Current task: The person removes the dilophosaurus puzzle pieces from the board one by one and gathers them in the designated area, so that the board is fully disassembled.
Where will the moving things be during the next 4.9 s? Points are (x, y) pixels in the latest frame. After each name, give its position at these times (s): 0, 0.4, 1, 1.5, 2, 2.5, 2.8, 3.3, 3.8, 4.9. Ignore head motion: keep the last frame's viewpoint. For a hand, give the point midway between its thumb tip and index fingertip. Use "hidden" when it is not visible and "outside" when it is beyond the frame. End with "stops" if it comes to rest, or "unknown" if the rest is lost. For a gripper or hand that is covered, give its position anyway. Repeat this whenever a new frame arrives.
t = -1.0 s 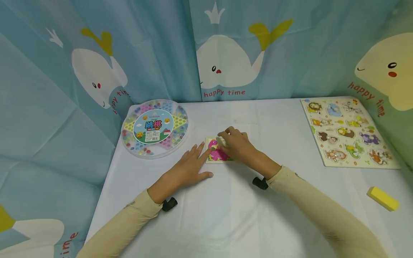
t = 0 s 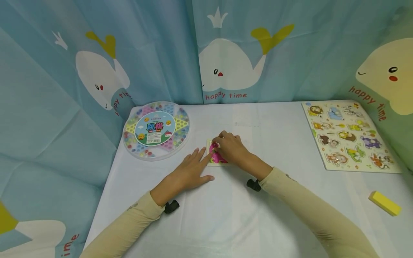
puzzle piece with pink dinosaur head: (214, 145) (213, 145) (213, 145) (213, 145) (213, 145) (215, 143) (228, 135) (255, 138) stops
right hand: (221, 147) (220, 146) (219, 145) (219, 145) (219, 146) (222, 144) (237, 133) (263, 136) (264, 136) (235, 143)

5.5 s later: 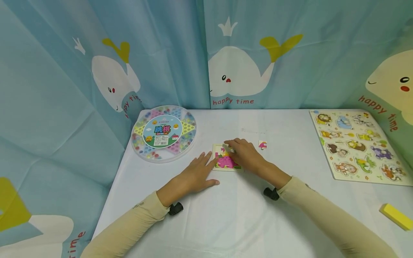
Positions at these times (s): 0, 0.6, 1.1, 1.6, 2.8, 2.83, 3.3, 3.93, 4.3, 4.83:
white puzzle piece with pink tab: (226, 150) (226, 149) (226, 148) (228, 149) (230, 148) (230, 146) (259, 137) (280, 146) stops
right hand: (234, 150) (235, 148) (234, 148) (235, 150) (240, 147) (241, 146) (270, 136) (290, 144) (288, 145) (273, 142)

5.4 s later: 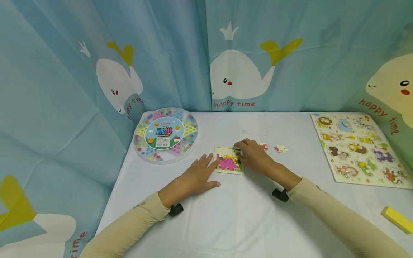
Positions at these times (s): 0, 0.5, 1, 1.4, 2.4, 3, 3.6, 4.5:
white puzzle piece with dark green leaves: (237, 151) (237, 151) (237, 152) (236, 153) (242, 149) (293, 143) (299, 151) (299, 153)
right hand: (244, 153) (244, 154) (243, 155) (242, 155) (250, 147) (302, 140) (310, 148) (263, 148)

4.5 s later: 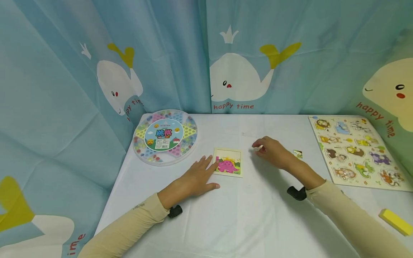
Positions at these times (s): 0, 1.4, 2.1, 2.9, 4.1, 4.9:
puzzle piece with pink dinosaur neck: (220, 161) (220, 161) (221, 159) (265, 152) (262, 160) (263, 161)
right hand: (262, 150) (228, 161) (231, 159) (278, 152) (269, 158) (234, 160)

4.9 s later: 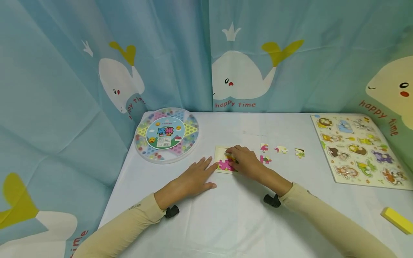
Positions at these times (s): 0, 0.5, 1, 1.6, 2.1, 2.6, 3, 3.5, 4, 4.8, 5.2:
pink and yellow puzzle piece: (229, 158) (230, 157) (231, 156) (249, 149) (283, 151) (284, 162) stops
right hand: (235, 158) (235, 159) (235, 158) (258, 147) (293, 147) (292, 158) (290, 158) (265, 156) (245, 161) stops

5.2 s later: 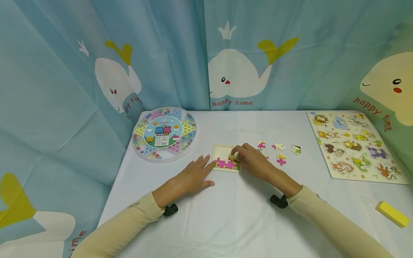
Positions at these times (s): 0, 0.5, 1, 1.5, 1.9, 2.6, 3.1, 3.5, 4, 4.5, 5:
green and orange puzzle piece: (234, 158) (235, 157) (235, 155) (258, 144) (295, 146) (296, 161) stops
right hand: (242, 158) (243, 156) (245, 155) (270, 144) (307, 145) (308, 159) (305, 157) (271, 153) (227, 162) stops

